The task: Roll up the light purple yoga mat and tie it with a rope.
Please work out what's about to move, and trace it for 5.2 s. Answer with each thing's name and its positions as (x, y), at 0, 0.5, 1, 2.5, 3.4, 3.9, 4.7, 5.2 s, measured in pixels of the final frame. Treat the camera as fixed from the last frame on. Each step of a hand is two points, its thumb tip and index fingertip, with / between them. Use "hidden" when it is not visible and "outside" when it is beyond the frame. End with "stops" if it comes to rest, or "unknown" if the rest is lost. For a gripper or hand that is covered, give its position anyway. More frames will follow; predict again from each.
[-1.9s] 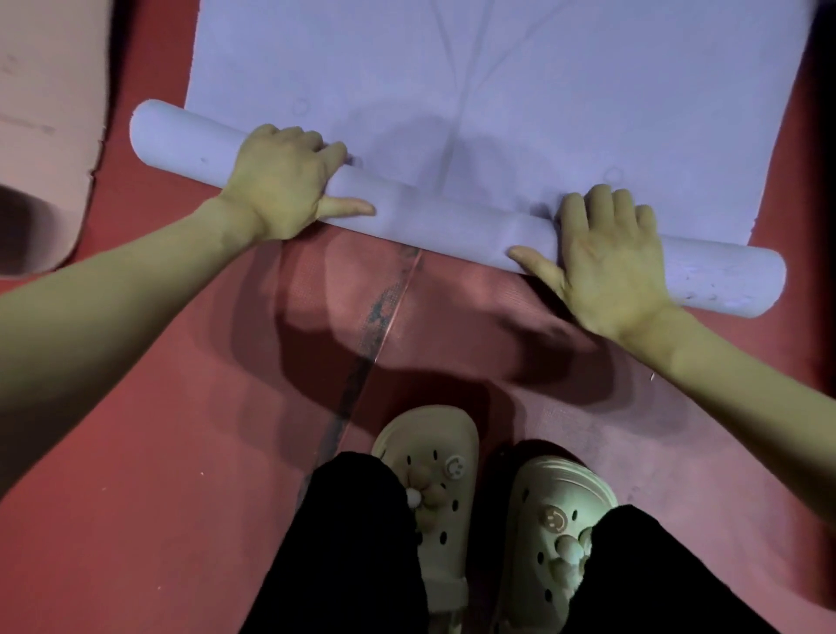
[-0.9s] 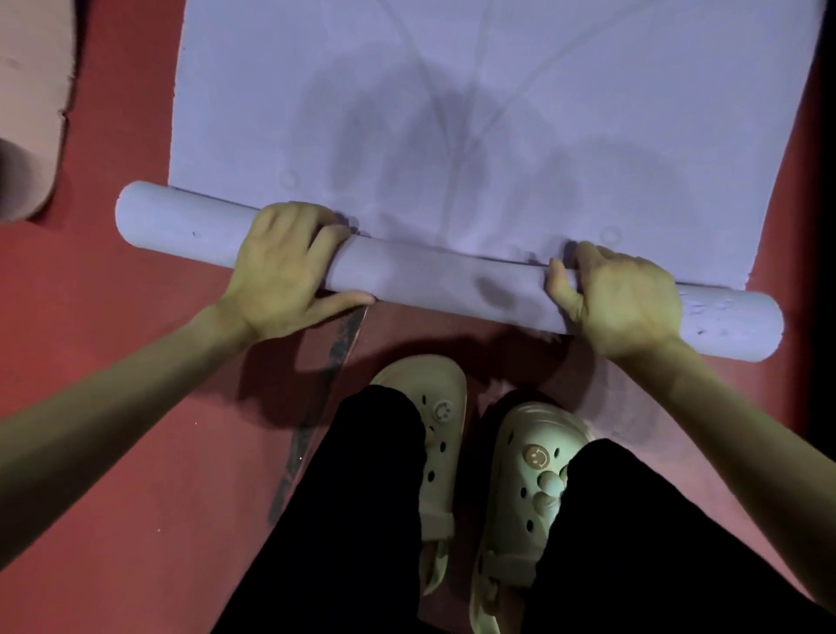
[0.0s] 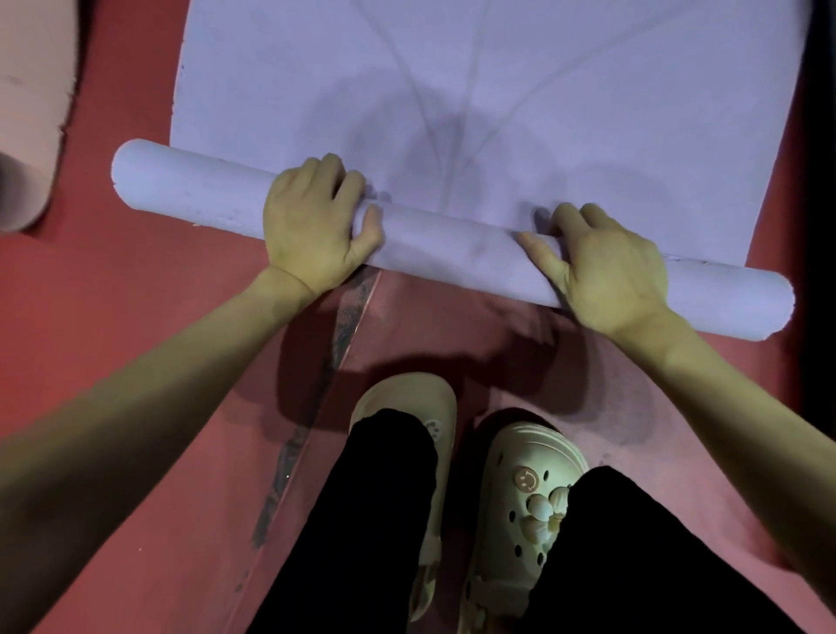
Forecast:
light purple yoga mat: (457, 170) (471, 131) (483, 85) (468, 157) (479, 141) (486, 110) (491, 60) (501, 35)
left hand: (369, 202)/(348, 199) (383, 144)/(355, 152) (396, 102)/(366, 125) (375, 224)/(349, 227) (393, 200)/(366, 184) (402, 125)/(371, 140) (430, 139)/(395, 81) (432, 143)/(421, 38)
right hand: (523, 231)/(556, 223) (534, 168)/(556, 189) (546, 159)/(567, 173) (479, 309)/(510, 248) (507, 194)/(547, 200) (546, 170)/(570, 185) (531, 130)/(572, 104) (517, 158)/(568, 63)

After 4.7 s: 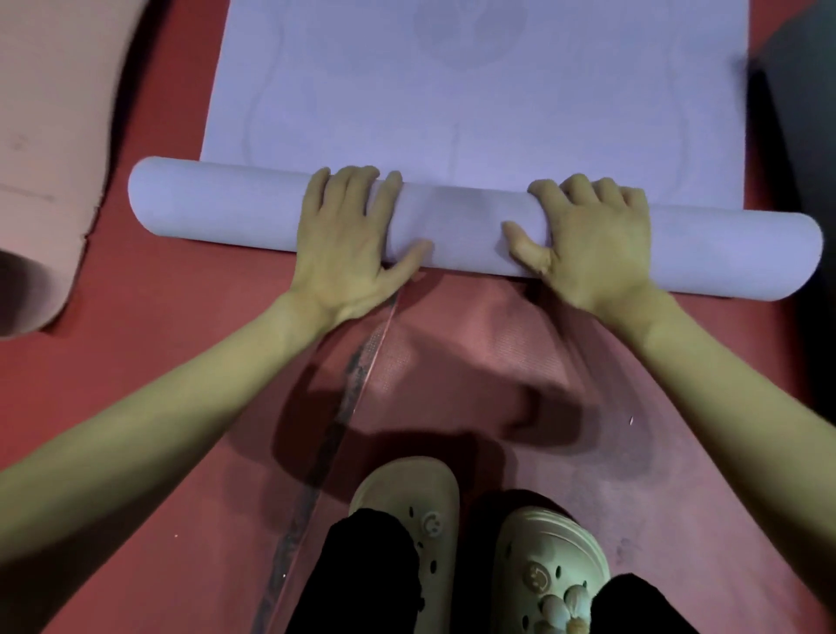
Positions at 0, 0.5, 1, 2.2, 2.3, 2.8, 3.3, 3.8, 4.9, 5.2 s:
light purple yoga mat: (468, 163) (474, 145) (464, 139) (461, 178) (462, 173) (464, 153) (465, 129) (467, 114) (457, 212) (457, 199)
left hand: (417, 233)/(383, 183) (418, 238)/(404, 148) (398, 241)/(380, 164) (387, 315)/(401, 219) (377, 304)/(390, 213) (383, 272)/(396, 174) (390, 244)/(407, 141) (404, 237)/(393, 145) (396, 348)/(406, 245) (378, 334)/(390, 233)
right hand: (509, 220)/(547, 193) (498, 246)/(537, 161) (499, 248)/(536, 181) (491, 309)/(508, 230) (493, 292)/(502, 211) (505, 294)/(526, 194) (517, 261)/(543, 160) (517, 244)/(538, 144) (508, 384)/(518, 261) (506, 347)/(502, 237)

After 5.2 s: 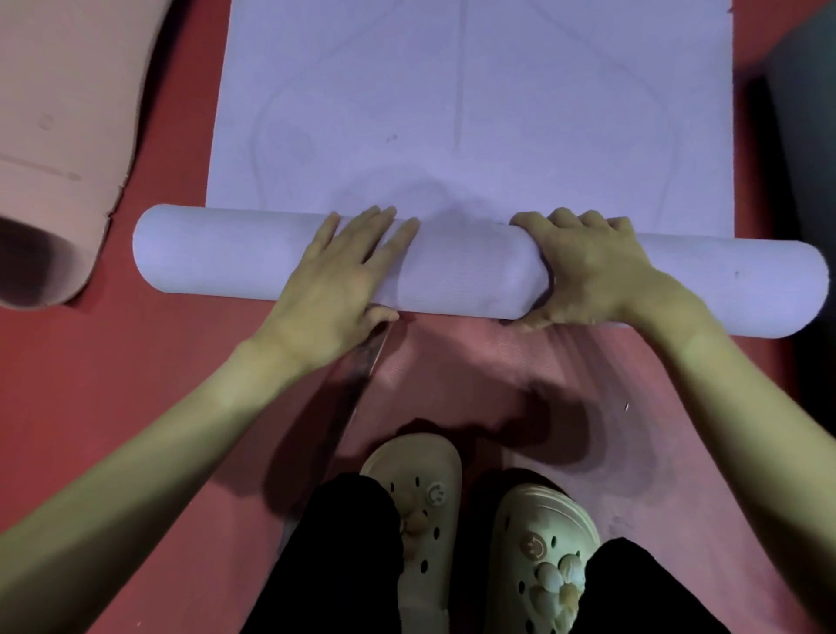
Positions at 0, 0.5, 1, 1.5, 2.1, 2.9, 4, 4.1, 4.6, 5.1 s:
light purple yoga mat: (470, 190) (471, 158) (471, 144) (472, 118) (476, 187) (477, 183) (476, 144) (477, 140) (480, 122) (466, 202)
left hand: (390, 316)/(406, 219) (397, 264)/(420, 176) (404, 250)/(420, 156) (418, 238)/(429, 130) (413, 348)/(427, 251) (421, 315)/(450, 225) (419, 272)/(439, 171) (423, 257)/(444, 156) (423, 246)/(443, 136) (409, 337)/(425, 242)
right hand: (511, 332)/(510, 228) (522, 303)/(532, 195) (534, 283)/(543, 171) (527, 260)/(538, 144) (534, 357)/(520, 263) (522, 342)/(545, 240) (545, 285)/(557, 173) (549, 293)/(563, 175) (556, 251)/(556, 146) (539, 346)/(535, 249)

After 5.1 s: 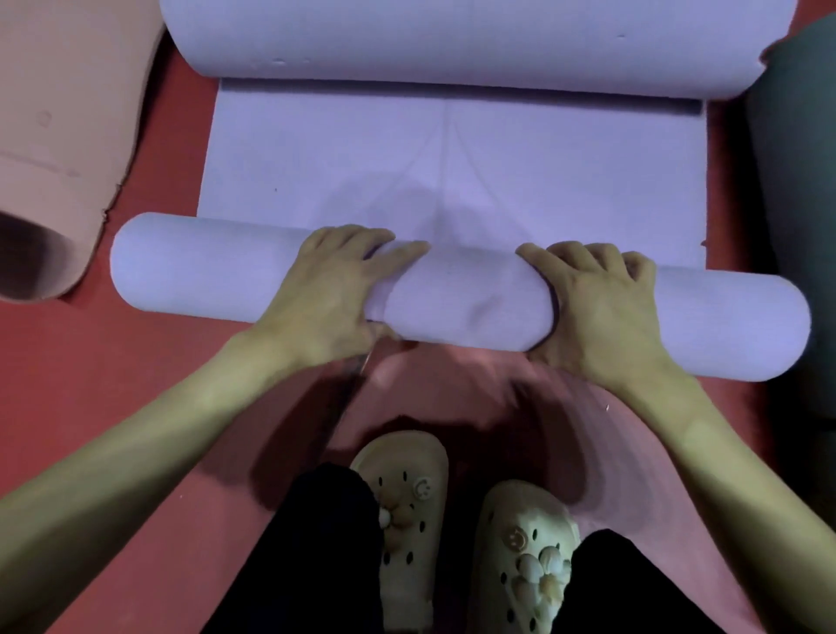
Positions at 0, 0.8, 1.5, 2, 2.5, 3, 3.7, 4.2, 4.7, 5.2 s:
light purple yoga mat: (457, 209) (448, 213) (452, 184) (454, 159) (453, 148) (447, 255) (454, 246) (459, 214) (461, 190) (459, 235)
left hand: (400, 338)/(417, 247) (406, 318)/(424, 219) (404, 294)/(414, 194) (410, 274)/(424, 161) (423, 263)/(423, 149) (421, 364)/(420, 260) (450, 286)/(417, 224) (456, 224)/(419, 171) (450, 176)/(419, 124) (452, 230)/(424, 192)
right hand: (524, 349)/(522, 256) (519, 343)/(526, 244) (533, 317)/(535, 211) (525, 284)/(533, 172) (528, 278)/(531, 157) (530, 375)/(510, 257) (512, 352)/(515, 246) (504, 217)/(523, 226) (471, 315)/(514, 196) (491, 354)/(509, 249)

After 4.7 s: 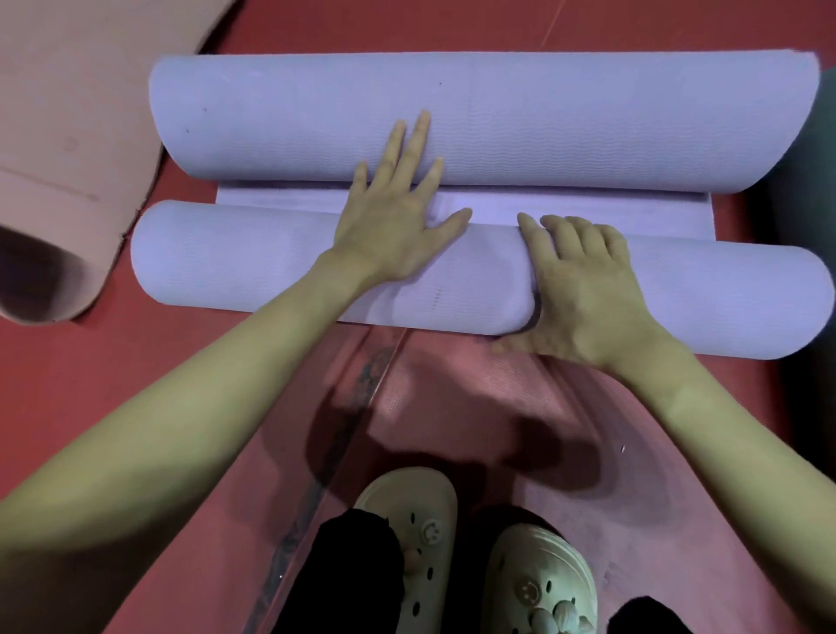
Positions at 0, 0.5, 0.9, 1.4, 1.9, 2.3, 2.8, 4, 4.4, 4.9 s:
light purple yoga mat: (475, 225) (473, 270) (477, 296) (478, 257) (484, 241) (488, 220) (484, 246) (484, 265) (483, 247) (484, 256)
left hand: (466, 211)/(435, 160) (468, 267)/(438, 225) (468, 301)/(439, 250) (472, 241)/(450, 174) (473, 230)/(452, 176) (477, 187)/(438, 131) (471, 229)/(431, 170) (473, 222)/(440, 155) (472, 204)/(439, 146) (469, 215)/(440, 157)
right hand: (484, 351)/(528, 231) (504, 391)/(523, 284) (505, 415)/(508, 299) (501, 296)/(536, 254) (511, 234)/(539, 192) (513, 227)/(545, 196) (519, 356)/(525, 236) (516, 248)/(539, 192) (521, 255)/(544, 205) (522, 350)/(530, 233)

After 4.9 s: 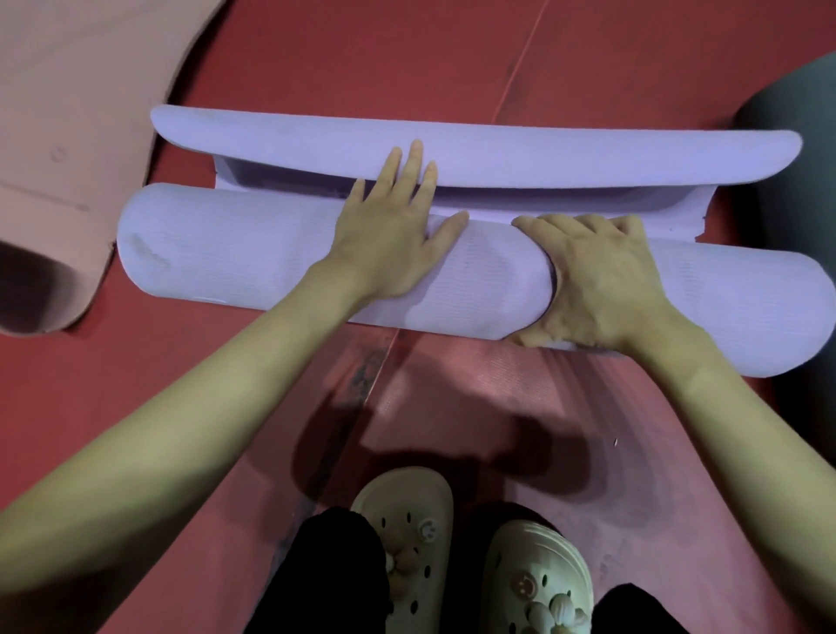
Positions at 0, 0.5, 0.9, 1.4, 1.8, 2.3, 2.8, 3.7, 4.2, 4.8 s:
light purple yoga mat: (473, 255) (468, 320) (474, 287) (478, 261) (477, 253) (475, 259) (478, 280) (529, 338) outside outside
left hand: (457, 215)/(426, 159) (445, 266)/(422, 199) (437, 184)/(432, 135) (437, 147)/(444, 150) (430, 186)/(444, 176) (532, 307)/(543, 184) (538, 352)/(570, 242) (716, 468)/(786, 295) outside outside
right hand: (512, 347)/(518, 232) (509, 416)/(500, 284) (536, 308)/(612, 219) (584, 200)/(658, 140) (607, 159)/(610, 205) (692, 174)/(622, 224) outside/(817, 324) outside outside outside

